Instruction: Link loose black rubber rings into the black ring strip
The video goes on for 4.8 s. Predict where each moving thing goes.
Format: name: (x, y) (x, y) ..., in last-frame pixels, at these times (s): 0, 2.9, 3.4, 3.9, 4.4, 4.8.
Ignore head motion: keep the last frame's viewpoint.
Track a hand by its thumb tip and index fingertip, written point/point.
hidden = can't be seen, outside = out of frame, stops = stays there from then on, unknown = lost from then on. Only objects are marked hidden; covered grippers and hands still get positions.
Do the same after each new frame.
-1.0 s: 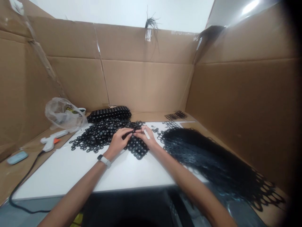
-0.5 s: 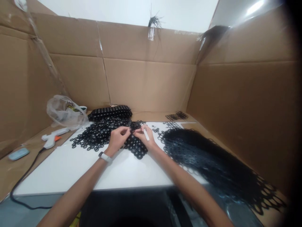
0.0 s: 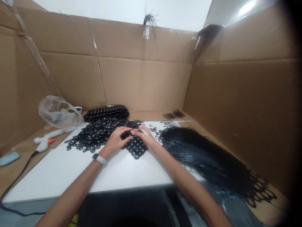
white pen-like tool: (144, 132) (146, 132) (146, 133) (140, 138) (143, 135) (145, 133)
black rubber ring strip: (135, 145) (135, 141) (132, 140) (125, 138) (130, 137) (129, 138)
left hand: (131, 136)/(132, 129) (136, 132)/(137, 132) (132, 131)/(133, 130) (119, 123)/(122, 128) (130, 130)/(133, 127) (130, 131)/(133, 129)
right hand: (133, 133)/(140, 131) (139, 138)/(142, 133) (136, 132)/(142, 130) (131, 133)/(137, 135) unknown

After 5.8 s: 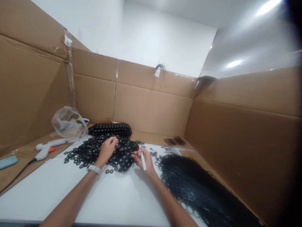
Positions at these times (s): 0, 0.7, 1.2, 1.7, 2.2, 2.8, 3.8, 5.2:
white pen-like tool: (143, 160) (143, 158) (148, 155) (149, 155) (149, 156) (146, 158) (147, 154) (149, 154)
black rubber ring strip: (125, 158) (126, 158) (128, 156) (131, 158) (131, 158) (131, 158) (128, 156) (133, 158)
left hand: (118, 139)/(119, 145) (126, 142)/(127, 143) (126, 144)/(127, 139) (132, 152)/(136, 148) (133, 152)/(135, 149) (133, 154)/(135, 154) (124, 143)/(125, 141) (132, 151)/(135, 148)
right hand: (133, 155)/(139, 156) (133, 153)/(139, 155) (137, 151)/(143, 153) (137, 153)/(144, 153) (137, 153)/(144, 153) (137, 153)/(143, 154) (138, 153)/(143, 151) (138, 150)/(144, 149)

